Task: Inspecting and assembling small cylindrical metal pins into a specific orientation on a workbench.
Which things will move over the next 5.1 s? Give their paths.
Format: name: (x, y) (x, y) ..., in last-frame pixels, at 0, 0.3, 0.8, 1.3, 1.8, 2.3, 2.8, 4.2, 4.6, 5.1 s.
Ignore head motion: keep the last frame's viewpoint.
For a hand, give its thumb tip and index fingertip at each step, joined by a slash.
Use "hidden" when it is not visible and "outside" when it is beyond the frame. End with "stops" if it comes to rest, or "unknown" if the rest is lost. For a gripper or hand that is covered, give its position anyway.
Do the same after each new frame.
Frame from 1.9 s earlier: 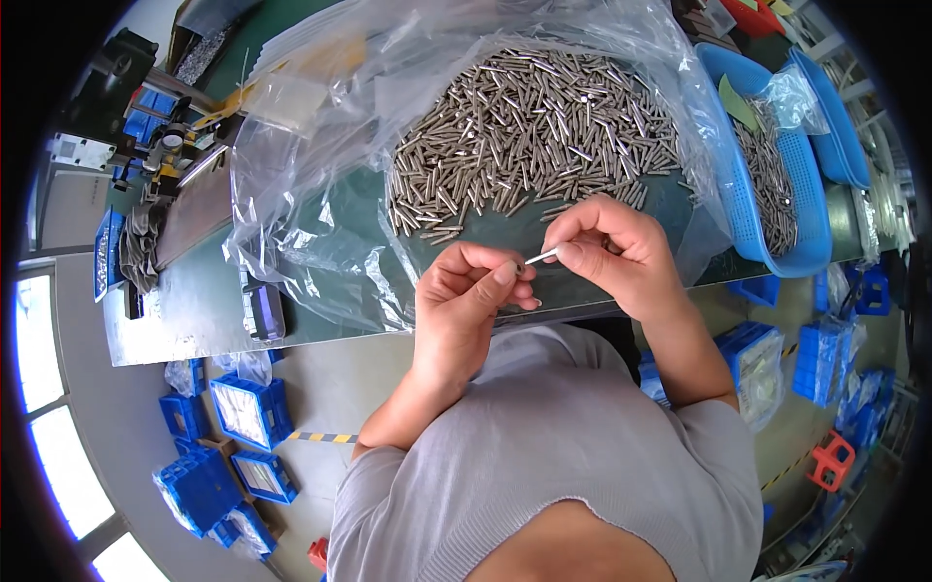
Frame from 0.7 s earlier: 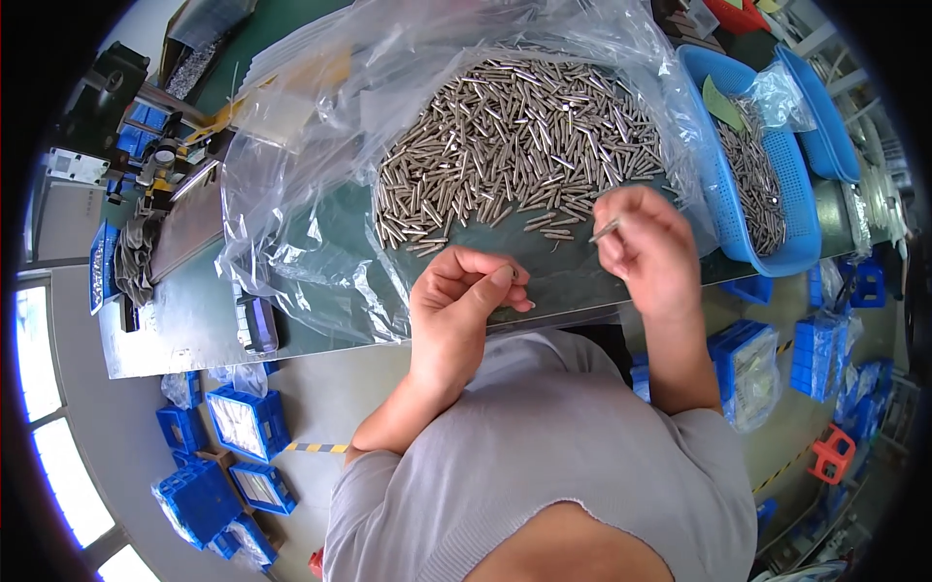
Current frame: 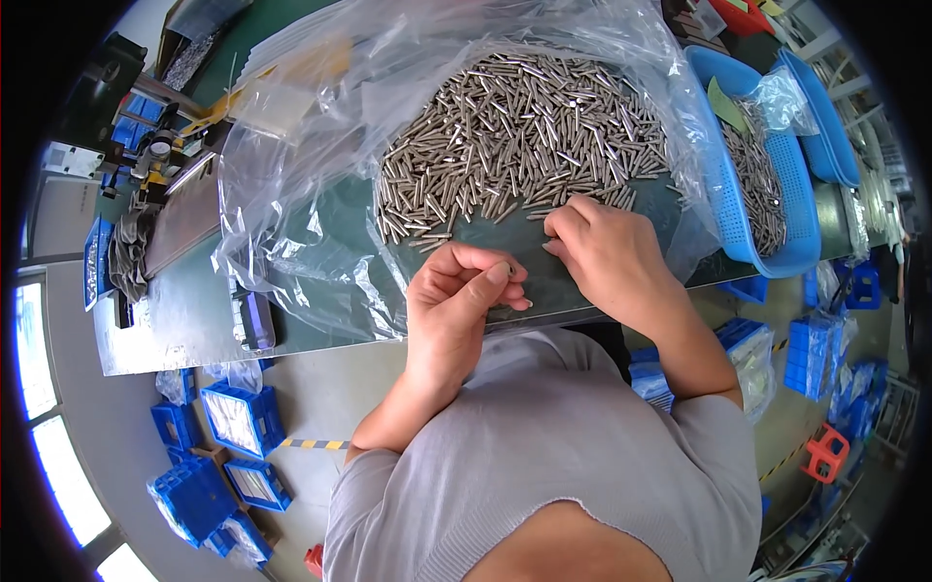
small metal ring gauge: (511, 269) (518, 271) (525, 275) (529, 277) (522, 271) (511, 266) (535, 280) (513, 263) (503, 271) (525, 267)
small metal pin: (554, 249) (550, 256) (531, 271) (534, 273) (650, 233) hidden hidden hidden hidden hidden
small metal pin: hidden hidden hidden hidden (560, 226) (555, 229) (548, 278) hidden hidden hidden
small metal pin: hidden hidden hidden hidden hidden hidden hidden (587, 206) (571, 222) (546, 261)
left hand: (496, 266)/(501, 264) (502, 267)/(507, 265) (509, 270)/(514, 268) (516, 274)/(518, 273) (509, 266)/(512, 267) (498, 264)/(503, 262) (520, 275)/(522, 271) (500, 260)/(502, 257) (491, 267)/(492, 264) (512, 266)/(516, 262)
right hand: (557, 243)/(565, 234) (564, 247)/(566, 240) (539, 271)/(547, 259) (538, 284)/(545, 268) (652, 204)/(637, 204) (572, 238)/(581, 232) (556, 273)/(567, 267) (770, 175)/(777, 154) (592, 225)/(590, 216) (567, 252)/(579, 241)

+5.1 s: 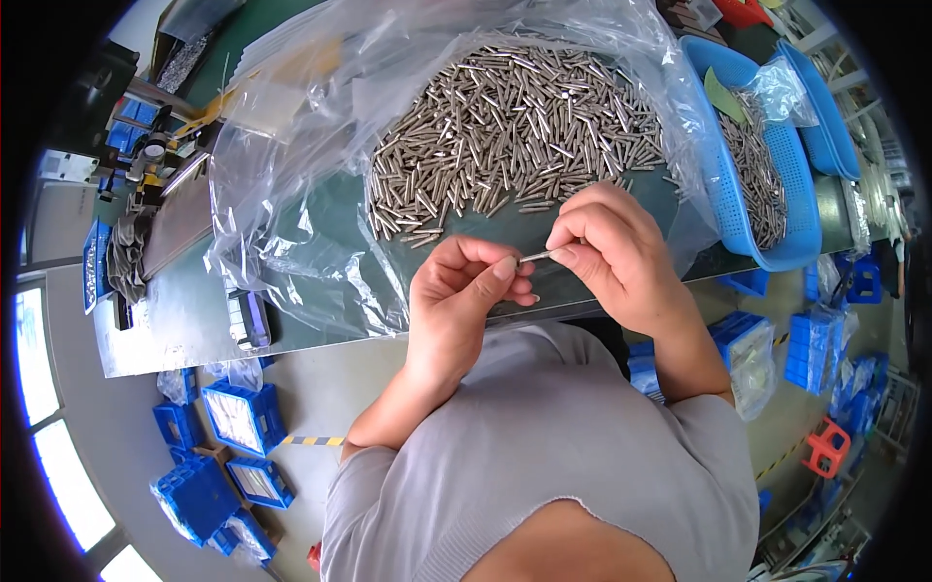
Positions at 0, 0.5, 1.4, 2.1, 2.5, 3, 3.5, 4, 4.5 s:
small metal ring gauge: (517, 262) (518, 268) (495, 262) (512, 261) (515, 262) (510, 259) (506, 256) (520, 265) (524, 263)
small metal pin: hidden hidden hidden (531, 250) (520, 257) (622, 198) hidden hidden hidden
small metal pin: hidden hidden hidden hidden hidden (541, 213) (545, 213) (532, 262) (530, 258)
left hand: (504, 262)/(507, 257) (510, 268)/(511, 265) (482, 261)/(485, 260) (498, 259)/(503, 257) (502, 262)/(506, 260) (497, 257)/(499, 256) (490, 255)/(495, 253) (508, 264)/(511, 262) (510, 262)/(512, 262)
right hand: (560, 246)/(571, 235) (528, 266)/(542, 250) (534, 227)/(535, 211) (550, 238)/(553, 233) (530, 258)/(536, 252) (628, 177)/(610, 179) (563, 219)/(568, 207) (548, 255)/(558, 248) (547, 251)/(556, 248)

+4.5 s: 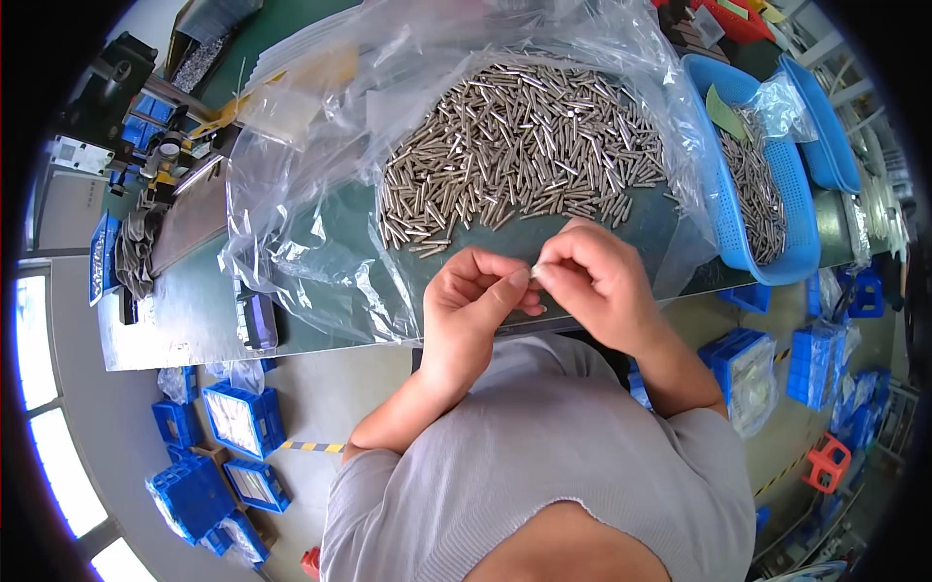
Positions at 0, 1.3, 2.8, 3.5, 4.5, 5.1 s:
small metal ring gauge: (529, 274) (522, 277) (503, 274) (517, 275) hidden (510, 273)
left hand: (515, 273)/(517, 272) (510, 274)/(511, 271) (492, 272)/(493, 269) (505, 272)/(509, 270) unknown
right hand: (551, 263)/(559, 260) (550, 265)/(558, 262) (572, 242)/(575, 229) (542, 262)/(546, 257) (574, 216)/(572, 206) (560, 228)/(558, 219)

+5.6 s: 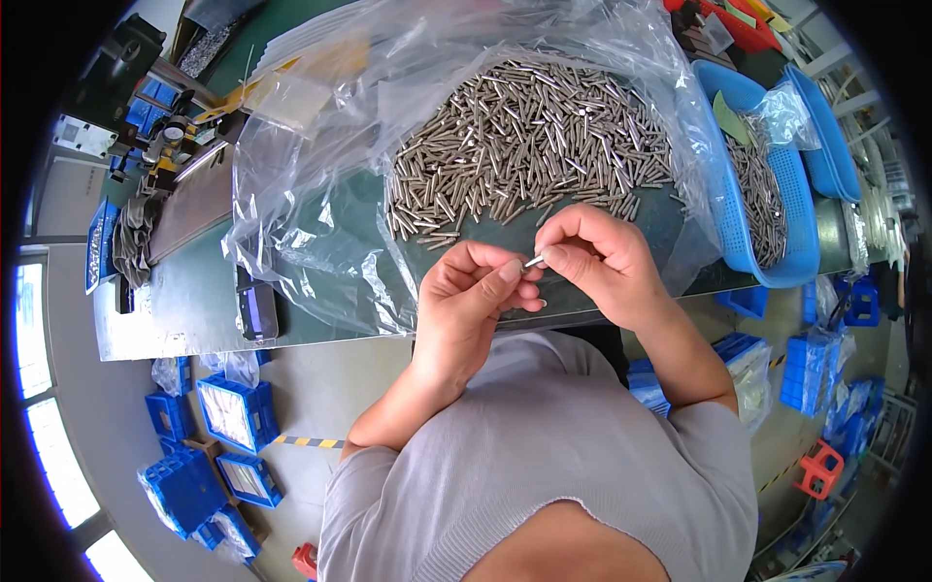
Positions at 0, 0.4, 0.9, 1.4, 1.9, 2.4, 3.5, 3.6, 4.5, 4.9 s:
small metal pin: (543, 215) (543, 215) (543, 215) (543, 215) (537, 234) (530, 252) (603, 221) hidden hidden hidden
left hand: (507, 262)/(515, 263) (504, 262)/(507, 264) (511, 268)/(512, 271) (506, 266)/(506, 266) (490, 261)/(490, 261) (503, 261)/(505, 260) (495, 262)/(495, 262) (492, 262)/(493, 262) (493, 263)/(496, 262) (507, 267)/(512, 266)
right hand: (549, 254)/(546, 248) (534, 262)/(537, 258) (533, 269)/(537, 271) (567, 251)/(569, 247) (551, 225)/(548, 212) (551, 250)/(548, 245) (593, 194)/(582, 196) (582, 194)/(572, 189) (551, 243)/(557, 238) (544, 257)/(554, 250)

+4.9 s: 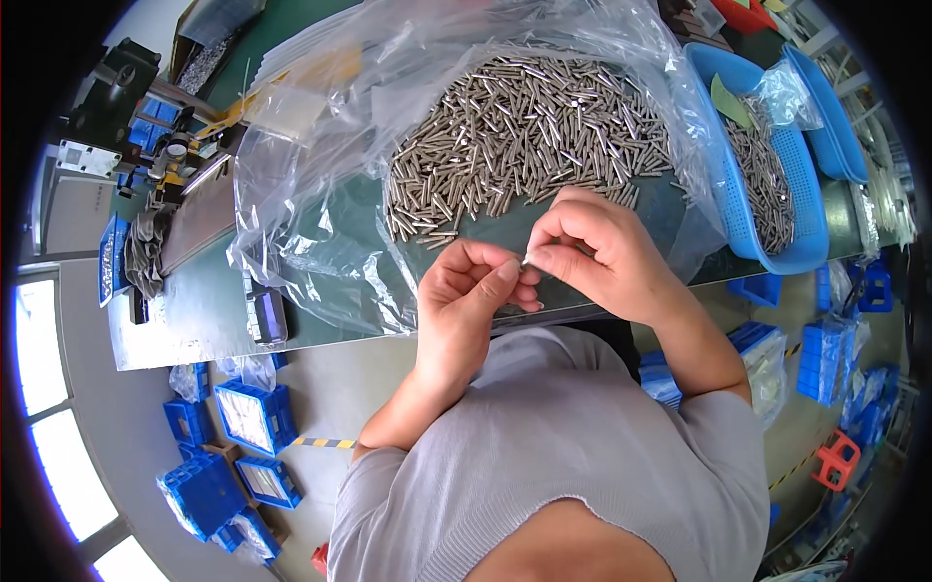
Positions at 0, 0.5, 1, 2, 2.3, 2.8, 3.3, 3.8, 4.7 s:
small metal ring gauge: (520, 266) (519, 263) (491, 264) (515, 264) (515, 265) (537, 255) (520, 251) (510, 253) (523, 256)
small metal pin: hidden hidden hidden (523, 248) (519, 259) (544, 249) hidden hidden hidden
left hand: (505, 263)/(510, 261) (503, 259)/(507, 261) (476, 262)/(480, 264) (501, 261)/(507, 260) (500, 261)/(507, 262) (522, 254)/(526, 252) (504, 250)/(506, 247) (497, 251)/(498, 246) (509, 253)/(510, 253)
right hand: (540, 251)/(550, 243) (545, 243)/(550, 241) (521, 216)/(519, 200) (537, 231)/(528, 234) (533, 249)/(525, 243) (550, 251)/(547, 249) (779, 157)/(785, 149) (586, 217)/(585, 199) (581, 221)/(582, 212)

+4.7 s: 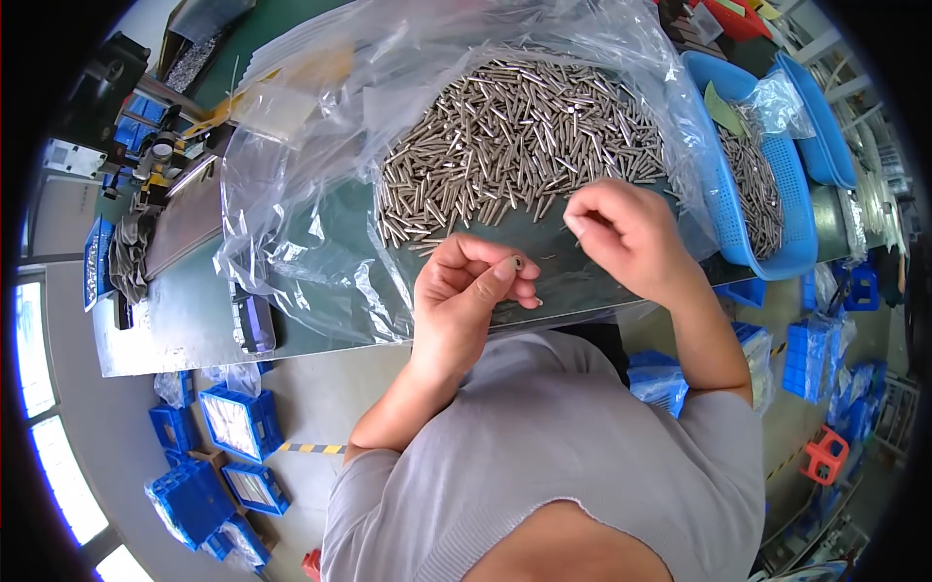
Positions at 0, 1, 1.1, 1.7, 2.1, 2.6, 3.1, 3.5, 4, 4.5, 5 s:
small metal ring gauge: (518, 263) (532, 273) (533, 272) (531, 262) (531, 265) (537, 269) (533, 268) (524, 268) (519, 264) (528, 269) (524, 270)
small metal pin: hidden hidden hidden (585, 236) (573, 239) (546, 264) (550, 258) hidden hidden hidden hidden
small metal pin: hidden hidden hidden hidden hidden hidden hidden hidden (544, 229) (542, 265) (530, 270)
left hand: (505, 261)/(506, 261) (519, 269)/(524, 270) (519, 268)/(522, 270) (517, 261)/(518, 258) (518, 261)/(520, 260) (523, 268)/(527, 266) (522, 266)/(522, 266) (509, 264)/(512, 263) stops
right hand: (576, 228)/(578, 219) (546, 266)/(546, 254) (548, 261)/(547, 257) (632, 214)/(626, 202) (582, 242)/(585, 231) (563, 264)/(561, 253) (576, 242)/(574, 238) (573, 209)/(571, 202) (570, 232)/(570, 222) (563, 260)/(568, 252) (539, 273)/(549, 265)

